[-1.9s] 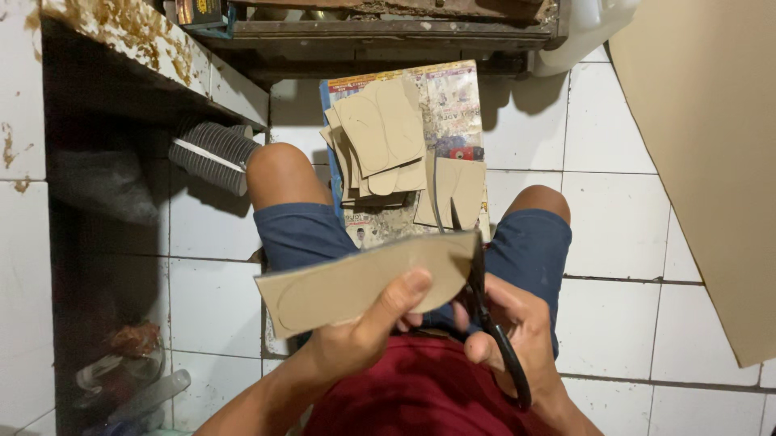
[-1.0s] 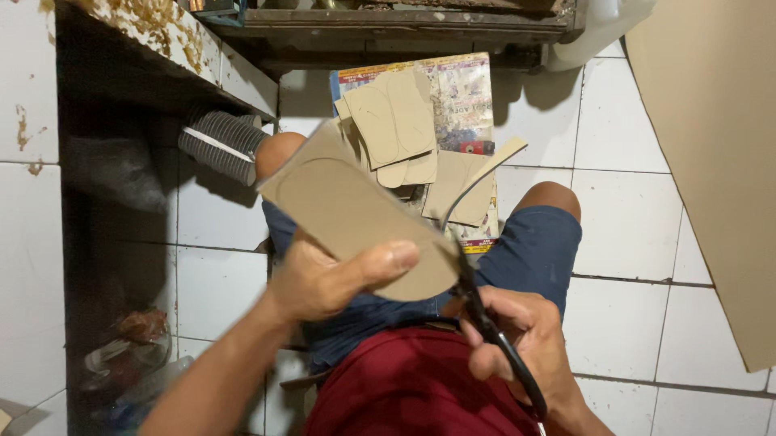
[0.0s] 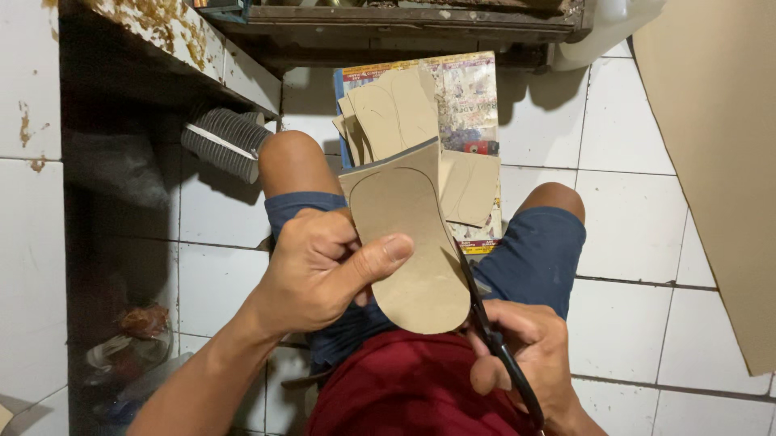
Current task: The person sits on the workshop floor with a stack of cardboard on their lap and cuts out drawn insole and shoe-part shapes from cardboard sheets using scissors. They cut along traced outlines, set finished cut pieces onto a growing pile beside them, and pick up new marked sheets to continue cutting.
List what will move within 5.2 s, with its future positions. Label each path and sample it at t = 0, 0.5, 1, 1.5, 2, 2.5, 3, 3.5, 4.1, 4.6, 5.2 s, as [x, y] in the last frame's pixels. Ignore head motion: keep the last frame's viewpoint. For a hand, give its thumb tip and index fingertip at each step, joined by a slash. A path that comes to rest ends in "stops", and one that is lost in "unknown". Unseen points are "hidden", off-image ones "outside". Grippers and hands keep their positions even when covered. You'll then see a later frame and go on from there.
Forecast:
black scissors: [487, 327] [495, 334] [504, 338] [506, 322] [499, 322] [493, 319] [481, 323] [490, 295] [495, 304] [488, 310] [484, 317]
tan insole with grey back: [405, 240] [434, 270] [447, 292] [465, 320] [456, 337] [434, 339] [389, 324] [401, 275] [397, 280] [377, 256] [376, 246]
thin curved cardboard offcut: hidden hidden hidden hidden hidden hidden hidden hidden [427, 194] [444, 172] [440, 150]
left hand: [397, 248]/[400, 258] [425, 273]/[435, 277] [435, 262]/[449, 251] [457, 283]/[470, 280] [450, 292]/[468, 284] [447, 293]/[459, 300] [418, 290]/[423, 298] [439, 258]/[455, 283] [440, 271]/[464, 285] [421, 265]/[428, 283] [427, 268]/[422, 283]
right hand: [472, 371]/[468, 332] [463, 335]/[464, 307] [467, 338]/[474, 323] [467, 338]/[465, 299] [467, 327]/[460, 301] [468, 338]/[457, 302] [460, 344]/[459, 326] [476, 327]/[465, 283] [492, 343]/[468, 304] [484, 344]/[458, 310] [490, 352]/[449, 292]

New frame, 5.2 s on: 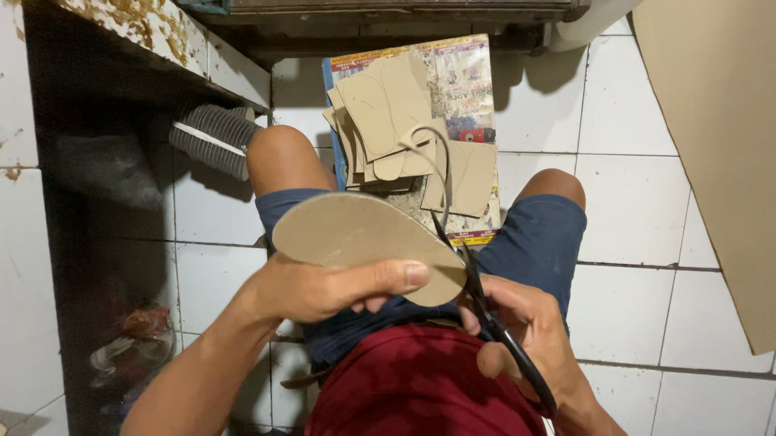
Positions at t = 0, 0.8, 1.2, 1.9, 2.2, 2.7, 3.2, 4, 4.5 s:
black scissors: [485, 315] [535, 266] [532, 267] [510, 251] [484, 265] [479, 262] [543, 243] [547, 246] [579, 257]
tan insole with grey back: [367, 246] [459, 247] [461, 237] [451, 239] [447, 234] [450, 254] [486, 202] [378, 101] [378, 101]
thin curved cardboard offcut: [434, 139] [401, 171] [401, 171] [401, 171] [401, 171] [401, 171] [401, 171] hidden hidden
left hand: [422, 269]/[418, 283] [436, 232]/[424, 173] [451, 266]/[460, 244] [409, 230]/[429, 191] [433, 260]/[440, 227] [434, 254]/[428, 201] [400, 232]/[406, 211] [434, 246]/[443, 240] [494, 303]/[513, 296]
right hand: [491, 354]/[448, 289] [482, 293]/[477, 280] [489, 282]/[484, 272] [475, 273]/[459, 261] [477, 255]/[444, 267] [461, 275]/[446, 278] [484, 240]/[485, 244] [517, 246]/[519, 244] [536, 273]/[537, 260]

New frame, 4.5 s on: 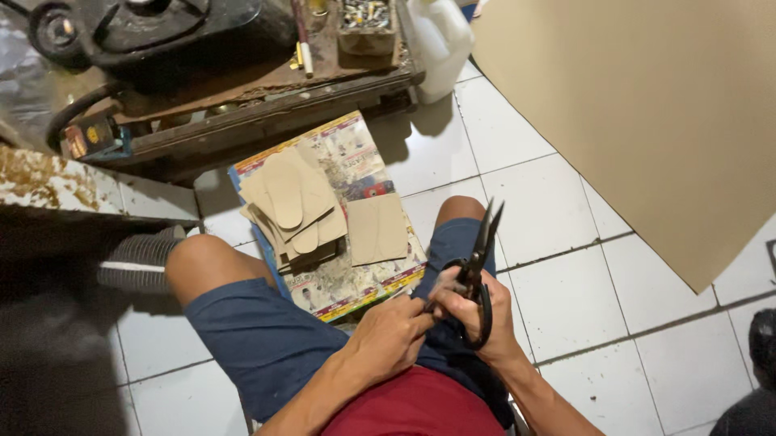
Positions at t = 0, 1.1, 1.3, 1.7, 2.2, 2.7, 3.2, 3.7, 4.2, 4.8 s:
black scissors: [474, 269] [405, 227] [400, 229] [315, 287] [288, 256] [304, 249] [341, 285] [369, 306] [372, 318] [381, 330]
cardboard sheet with traced outlines: hidden hidden hidden outside outside outside [61, 214] [263, 173] [260, 208] [309, 234]
left hand: [420, 333]/[433, 322] [377, 246]/[349, 225] [373, 256]/[358, 237] [198, 331]/[192, 315] outside unknown
right hand: [446, 294]/[445, 283] [393, 222]/[403, 215] [377, 222]/[389, 218] [308, 305]/[316, 309] [265, 303]/[279, 304] [272, 292]/[292, 294] [344, 293]/[344, 305] [355, 340]/[342, 287] [356, 370]/[369, 329] [372, 377]/[378, 333]

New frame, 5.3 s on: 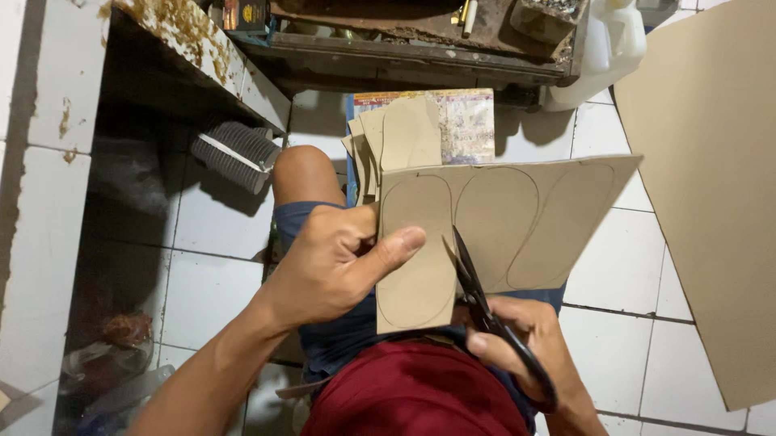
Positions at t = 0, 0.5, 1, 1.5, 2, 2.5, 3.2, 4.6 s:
black scissors: [483, 315] [484, 308] [485, 307] [453, 270] [491, 329] [487, 322] [478, 318] [479, 302]
cardboard sheet with traced outlines: [503, 230] [519, 220] [521, 221] [467, 213] stops
tan insole with grey back: hidden hidden hidden [422, 245] [453, 284] [449, 300] [426, 319] [382, 265]
left hand: [413, 243]/[380, 268] [428, 244]/[442, 253] [426, 231]/[439, 230] [417, 229]/[423, 223] [448, 242]/[461, 237] [448, 255]/[457, 257] [444, 268]/[448, 280] [439, 255]/[447, 275]
right hand: [467, 335]/[459, 318] [454, 314]/[461, 297] [462, 311]/[464, 306] [444, 272]/[448, 299] [458, 305]/[456, 267] [454, 316]/[451, 295] [453, 323]/[443, 292] [464, 322]/[453, 298]

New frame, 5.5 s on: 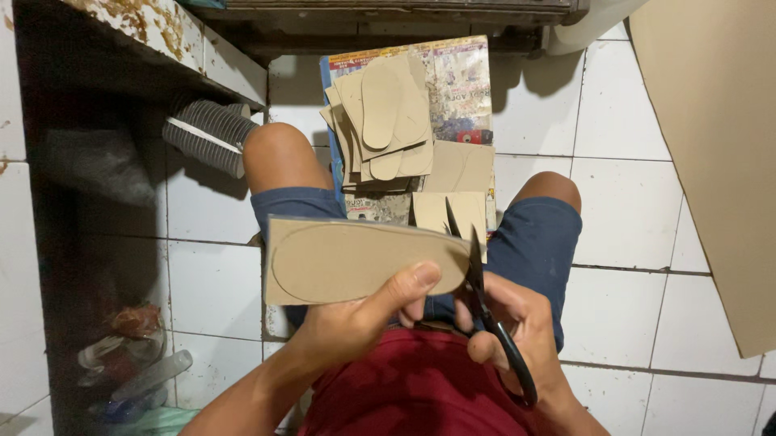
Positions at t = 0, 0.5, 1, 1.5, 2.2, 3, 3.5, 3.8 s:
black scissors: [483, 306] [476, 308] [474, 323] [485, 330] [499, 339] [499, 336] [490, 329] [484, 327]
tan insole with grey back: [367, 262] [358, 233] [371, 214] [395, 230] [423, 267] [444, 313] [436, 330] [425, 343]
left hand: [426, 268]/[435, 286] [421, 266]/[427, 283] [409, 263]/[405, 262] [403, 251]/[413, 250] [425, 267]/[437, 270] [432, 289]/[442, 301] [430, 293]/[445, 297] [427, 299]/[441, 304]
right hand: [478, 345]/[448, 293] [486, 353]/[445, 294] [479, 373]/[447, 322] [475, 369]/[452, 321] [460, 345]/[468, 336] [462, 346]/[451, 311] [458, 333]/[455, 318] [456, 339]/[450, 316]

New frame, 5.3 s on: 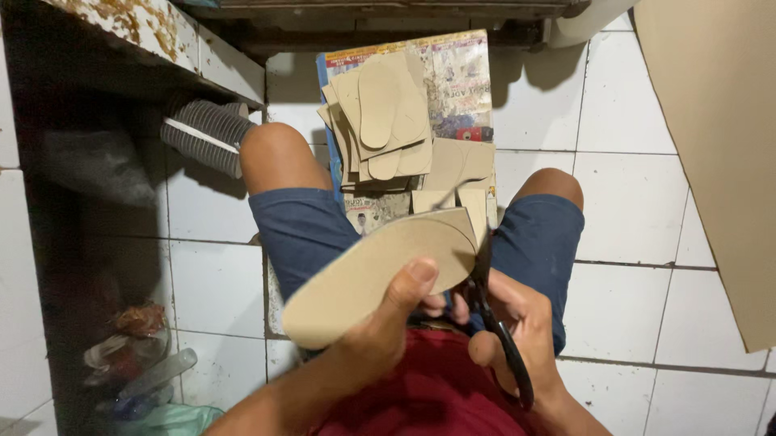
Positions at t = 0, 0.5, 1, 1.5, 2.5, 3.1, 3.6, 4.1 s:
black scissors: [485, 309] [484, 320] [481, 325] [477, 336] [474, 332] [488, 318] [506, 269] [505, 273]
tan insole with grey back: [381, 276] [368, 273] [372, 278] [363, 273] [364, 268] [373, 266] [441, 252] [419, 223]
left hand: [428, 266]/[448, 280] [421, 274]/[426, 297] [416, 293]/[424, 286] [401, 298]/[398, 310] [390, 300]/[387, 305] [394, 299]/[395, 297] [411, 248]/[425, 218] [411, 252]/[422, 233]
right hand: [481, 347]/[455, 297] [480, 360]/[451, 313] [486, 373]/[457, 323] [471, 387]/[448, 326] [453, 378]/[466, 343] [465, 341]/[478, 337] [454, 302]/[456, 287] [487, 293]/[470, 282]

